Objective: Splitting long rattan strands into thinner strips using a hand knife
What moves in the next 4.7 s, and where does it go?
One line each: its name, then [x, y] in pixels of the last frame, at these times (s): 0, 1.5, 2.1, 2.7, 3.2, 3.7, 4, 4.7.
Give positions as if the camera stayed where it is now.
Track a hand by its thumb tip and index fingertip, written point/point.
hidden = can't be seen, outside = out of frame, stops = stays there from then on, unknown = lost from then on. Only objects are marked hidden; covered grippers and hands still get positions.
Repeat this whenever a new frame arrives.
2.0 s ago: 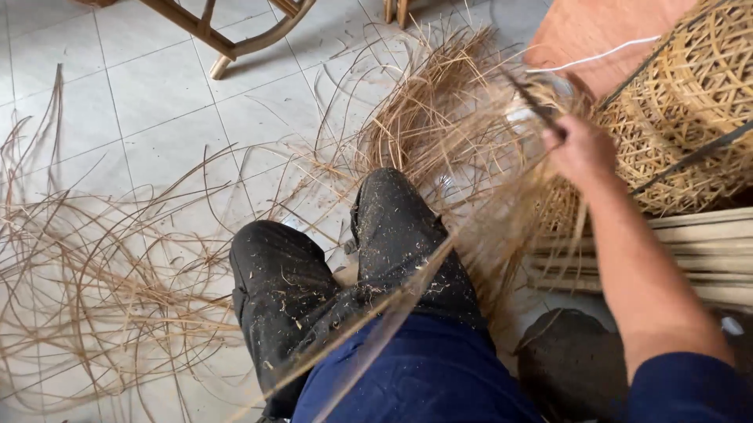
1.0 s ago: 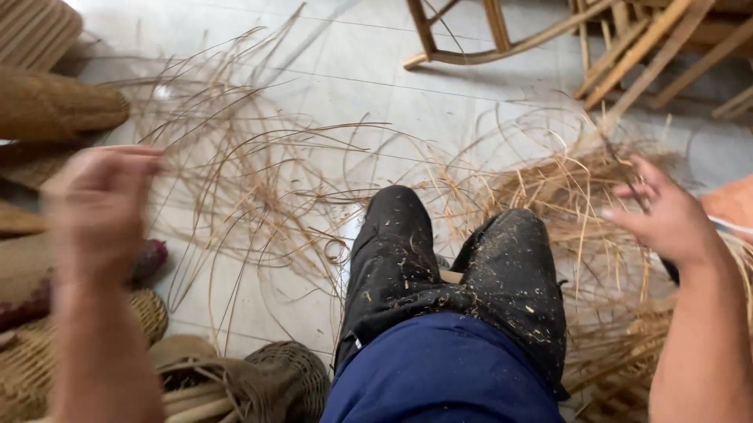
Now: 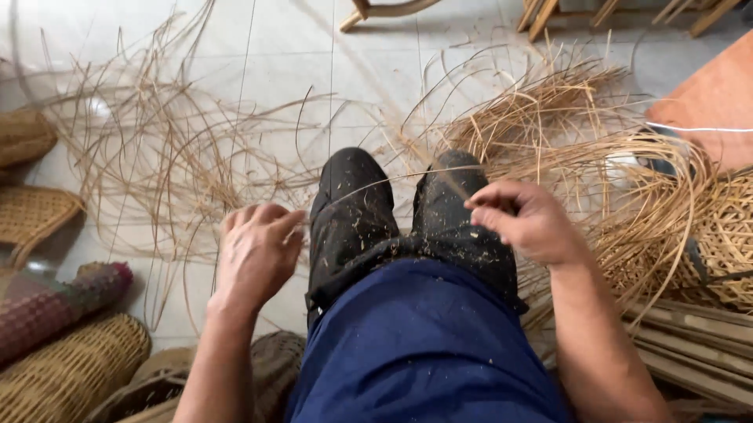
long knife with black handle: [506, 207] [473, 213] [628, 134] [650, 132] [530, 175] [639, 157] [640, 160] [513, 287]
long rattan strand: [394, 179] [409, 242] [501, 160] [495, 162] [562, 174] [472, 219] [466, 220] [359, 245]
left hand: [307, 243]/[309, 219] [352, 252]/[353, 242] [371, 268]/[380, 249] [455, 240]/[456, 205] [452, 235]/[461, 187] [386, 272]/[395, 263] [380, 270]/[389, 264] [214, 172]/[208, 149]
right hand: [471, 213]/[469, 208] [453, 238]/[438, 220] [546, 154]/[541, 144] [553, 151]/[552, 140] [481, 204]/[473, 194] [559, 188]/[540, 178] [556, 188]/[543, 175] [470, 300]/[460, 287]

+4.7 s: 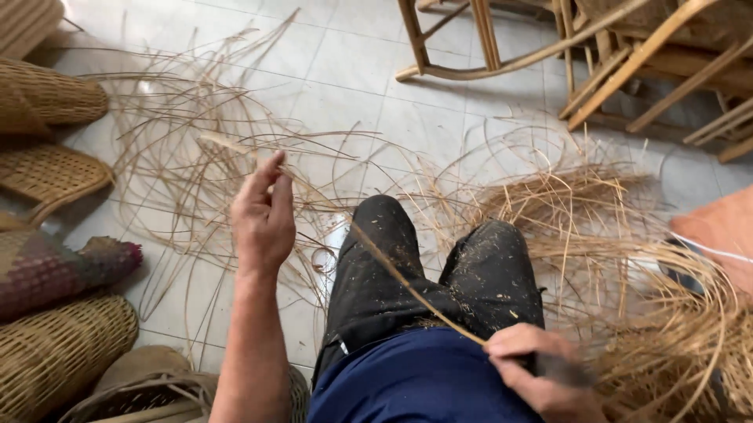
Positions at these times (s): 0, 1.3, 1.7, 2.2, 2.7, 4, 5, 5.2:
long knife with black handle: [553, 369] [608, 257] [547, 251] [637, 277] [617, 272] [552, 272] [618, 265] [603, 253]
long rattan strand: [406, 286] [460, 251] [468, 270] [481, 256] [480, 263] [445, 288] [443, 288] [460, 267]
left hand: [287, 181]/[287, 158] [168, 255]/[169, 242] [281, 245]/[278, 206] [326, 256]/[338, 247] [208, 224]/[212, 197] [397, 283]/[402, 228] [309, 307]/[309, 310] [308, 291]/[311, 270]
right hand: [502, 369]/[497, 353] [572, 257]/[564, 245] [504, 262]/[502, 247] [606, 263]/[604, 248] [582, 251]/[584, 245] [519, 271]/[510, 258] [558, 273]/[563, 256] [536, 274]/[538, 267]

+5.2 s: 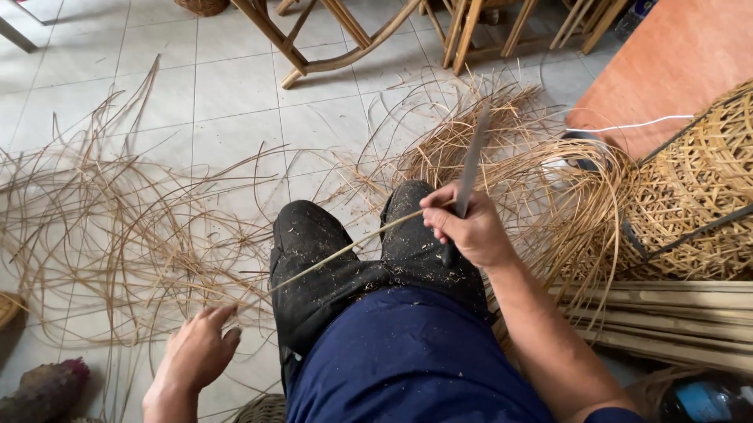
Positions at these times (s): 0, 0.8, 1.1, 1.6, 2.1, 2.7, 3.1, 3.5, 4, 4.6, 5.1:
long knife with black handle: [468, 176] [445, 196] [364, 238] [413, 210] [382, 224] [357, 243] [362, 240] [357, 243] [356, 242] [358, 238] [380, 221]
long rattan strand: [359, 242] [363, 227] [369, 247] [382, 242] [375, 246] [375, 237] [377, 233] [374, 234] [376, 233] [377, 234] [357, 230]
left hand: [241, 327]/[238, 305] [344, 260]/[349, 248] [355, 267]/[361, 256] [356, 279]/[362, 280] [358, 277]/[364, 279] [377, 259]/[384, 263] [367, 258]/[370, 267] [369, 258]/[374, 264] [367, 259]/[372, 259] [364, 259]/[373, 258] [339, 248]/[353, 255]
right hand: [426, 219]/[424, 212] [440, 206]/[416, 194] [392, 258]/[383, 242] [418, 224]/[404, 203] [402, 251]/[385, 215] [386, 267]/[371, 222] [376, 270]/[373, 250] [379, 266]/[379, 200] [379, 264]/[367, 212] [382, 261]/[368, 216] [395, 257]/[376, 206]

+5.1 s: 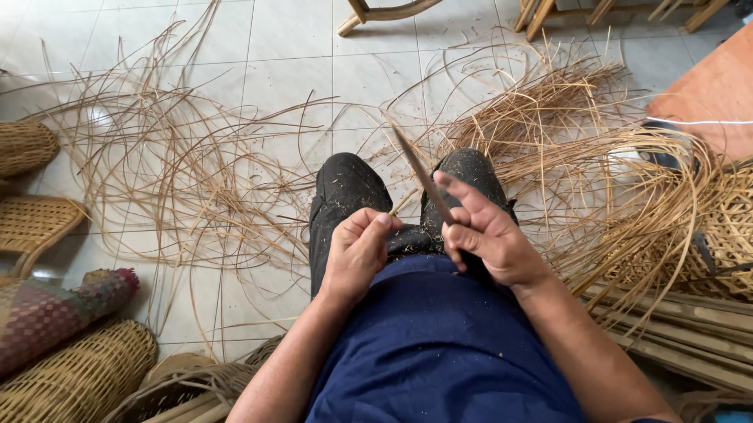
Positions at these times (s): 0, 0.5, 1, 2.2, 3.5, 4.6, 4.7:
long knife with black handle: [433, 195] [407, 223] [406, 214] [398, 229] [389, 214] [464, 177] [461, 199]
long rattan strand: [406, 201] [415, 205] [418, 207] [418, 221] [411, 229] [408, 220] [408, 218]
left hand: [385, 217]/[398, 226] [395, 222]/[405, 235] [402, 228]/[410, 233] [411, 242]/[420, 240] [407, 241]/[407, 247] [401, 241]/[404, 228] [404, 238]/[405, 221]
right hand: [444, 234]/[430, 178] [432, 244]/[418, 190] [439, 239]/[424, 195] [428, 256]/[415, 199] [420, 251]/[405, 209] [467, 210]/[456, 175] [458, 223]/[440, 186]

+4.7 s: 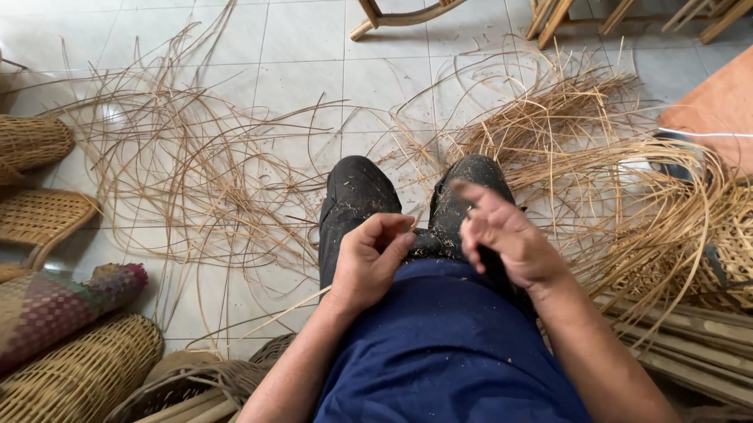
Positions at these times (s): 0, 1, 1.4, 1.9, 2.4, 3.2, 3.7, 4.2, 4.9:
long knife with black handle: [471, 202] [442, 198] [452, 196] [422, 213] [416, 218] [429, 219] [448, 217] [417, 232] [513, 197]
long rattan strand: [418, 220] [432, 220] [433, 217] [434, 215] [437, 213] [414, 218] [432, 213] [432, 221] [419, 214]
left hand: [414, 240]/[414, 223] [411, 241]/[417, 235] [408, 239]/[420, 233] [422, 241]/[431, 234] [427, 232]/[427, 241] [402, 230]/[414, 214] [418, 237]/[429, 233] [415, 239]/[420, 235] [400, 232]/[408, 233]
right hand: [468, 225]/[450, 189] [455, 227]/[443, 194] [456, 226]/[444, 187] [443, 240]/[428, 206] [432, 245]/[424, 203] [449, 245]/[442, 184] [458, 230]/[447, 190] [450, 246]/[434, 203] [506, 194]/[498, 145]

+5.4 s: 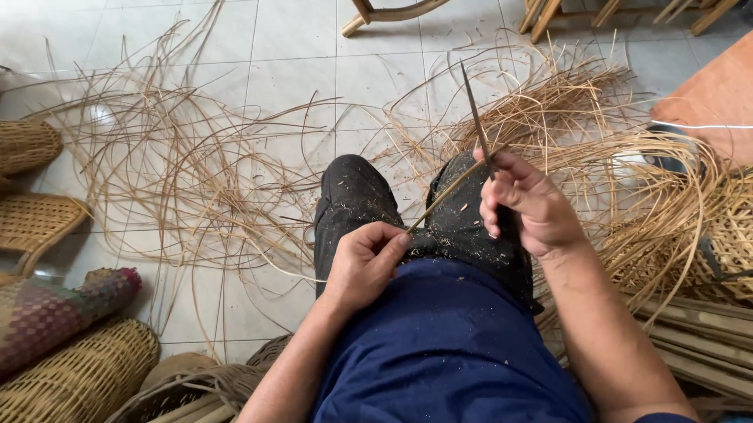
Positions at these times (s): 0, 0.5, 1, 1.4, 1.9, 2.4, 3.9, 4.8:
long knife with black handle: [488, 159] [474, 210] [418, 236] [470, 201] [433, 226] [432, 225] [452, 189] [456, 199]
long rattan strand: [441, 199] [444, 207] [448, 197] [425, 197] [415, 224] [418, 224] [438, 201] [443, 198]
right hand: [492, 185]/[483, 160] [465, 219]/[446, 184] [449, 246]/[427, 209] [472, 207]/[455, 169] [438, 236]/[417, 200] [447, 228]/[429, 194] [460, 213]/[441, 182] [465, 218]/[443, 181]

